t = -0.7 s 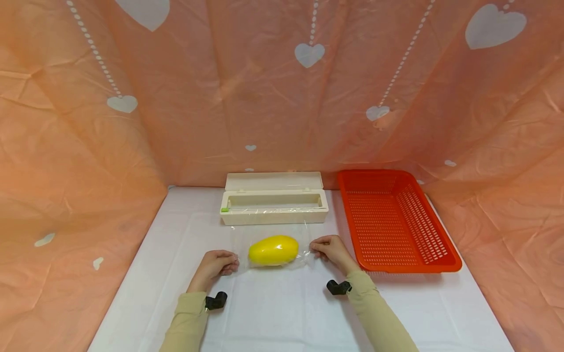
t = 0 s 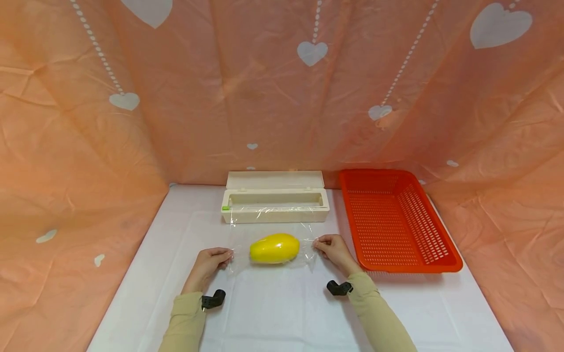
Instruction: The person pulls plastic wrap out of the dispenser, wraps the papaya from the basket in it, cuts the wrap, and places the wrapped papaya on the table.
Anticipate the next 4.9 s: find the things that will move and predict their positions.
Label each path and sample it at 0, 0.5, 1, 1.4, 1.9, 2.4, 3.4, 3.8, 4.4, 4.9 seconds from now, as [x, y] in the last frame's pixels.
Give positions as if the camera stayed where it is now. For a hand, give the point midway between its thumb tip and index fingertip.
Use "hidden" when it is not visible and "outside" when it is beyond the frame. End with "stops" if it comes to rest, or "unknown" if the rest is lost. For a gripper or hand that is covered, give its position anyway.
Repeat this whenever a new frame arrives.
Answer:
left hand: [228, 254] [229, 253] [226, 254] [226, 255] [223, 258] [232, 255] [240, 248] [243, 244] [245, 241] [242, 237]
right hand: [310, 245] [311, 244] [312, 243] [313, 244] [313, 244] [314, 244] [314, 244] [319, 242] [303, 239] [293, 243]

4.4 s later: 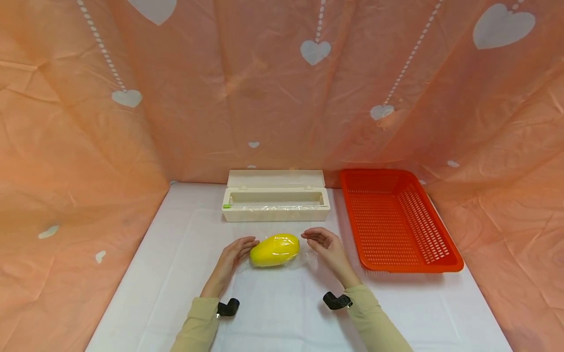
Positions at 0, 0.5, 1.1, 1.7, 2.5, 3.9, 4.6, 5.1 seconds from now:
yellow papaya: [275, 250] [276, 248] [277, 245] [279, 242] [278, 233] [279, 228] stops
clear plastic wrap sheet: [276, 242] [276, 239] [277, 238] [278, 235] [278, 229] stops
left hand: [246, 239] [243, 235] [257, 247] [258, 243] [259, 232] [259, 225] [252, 232] [239, 236]
right hand: [304, 237] [294, 242] [294, 241] [298, 230] [290, 232] [307, 222] stops

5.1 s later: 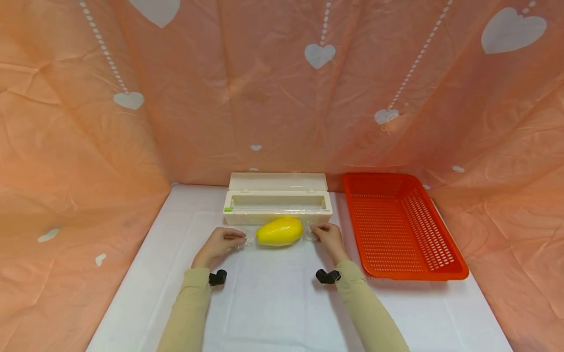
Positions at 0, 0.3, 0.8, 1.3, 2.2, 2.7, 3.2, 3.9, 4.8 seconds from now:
yellow papaya: [280, 231] [286, 236] [288, 239] [281, 230] [279, 230] stops
left hand: [241, 239] [234, 231] [255, 262] [243, 238] [244, 233] [244, 232] [245, 234] [238, 238] [233, 218]

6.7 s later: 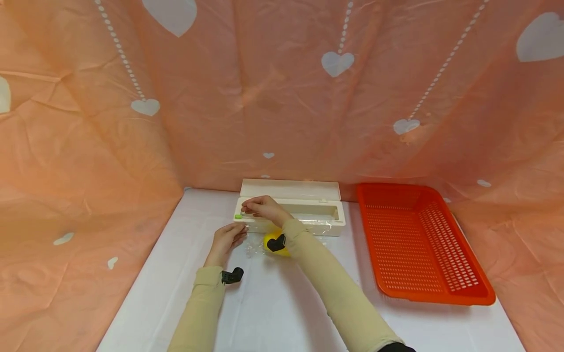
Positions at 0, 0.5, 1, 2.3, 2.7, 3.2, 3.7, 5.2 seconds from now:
left hand: [240, 226] [242, 225] [241, 225] [239, 225] [231, 216] stops

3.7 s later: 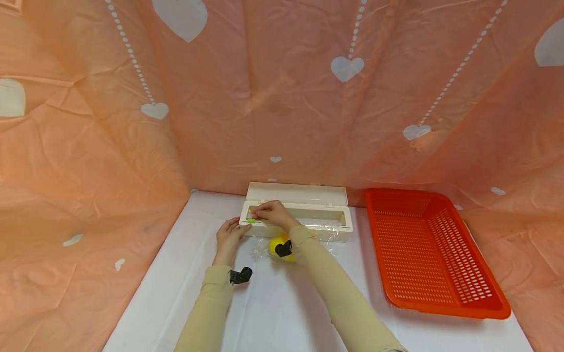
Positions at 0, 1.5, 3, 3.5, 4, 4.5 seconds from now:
right hand: [251, 213] [249, 220] [250, 222] [251, 222] [254, 222] [260, 222]

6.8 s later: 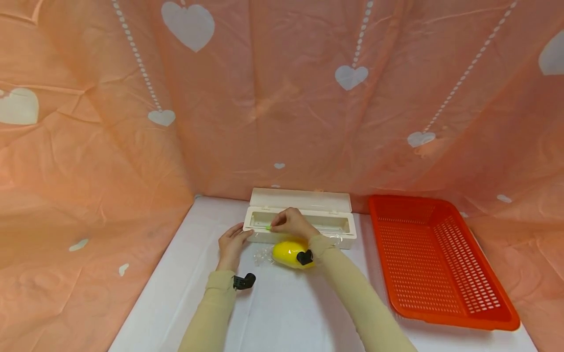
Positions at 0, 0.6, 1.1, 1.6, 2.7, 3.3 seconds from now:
green slide cutter: [268, 228] [268, 227] [269, 228] [263, 227] hidden [285, 227]

